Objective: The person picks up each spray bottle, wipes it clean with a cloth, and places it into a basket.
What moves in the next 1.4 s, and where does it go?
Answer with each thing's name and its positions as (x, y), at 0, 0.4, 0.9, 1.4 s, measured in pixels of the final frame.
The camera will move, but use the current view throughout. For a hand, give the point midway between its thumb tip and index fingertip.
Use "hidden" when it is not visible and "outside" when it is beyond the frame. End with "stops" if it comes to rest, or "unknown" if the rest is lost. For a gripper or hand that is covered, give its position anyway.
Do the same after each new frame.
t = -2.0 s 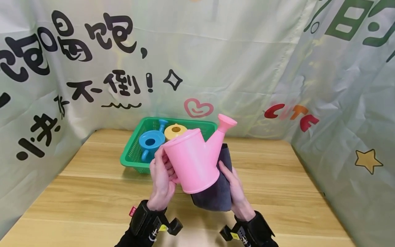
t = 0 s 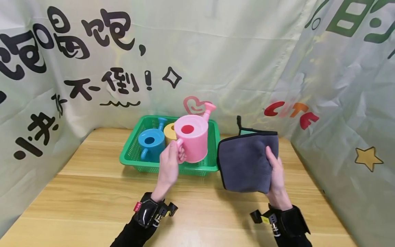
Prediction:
pink watering can: (192, 138) (202, 138) (203, 144) hidden
dark gray cloth: (247, 162) (274, 154) (258, 169) hidden
left hand: (180, 147) (196, 145) (203, 151) unknown
right hand: (268, 145) (285, 138) (251, 151) unknown

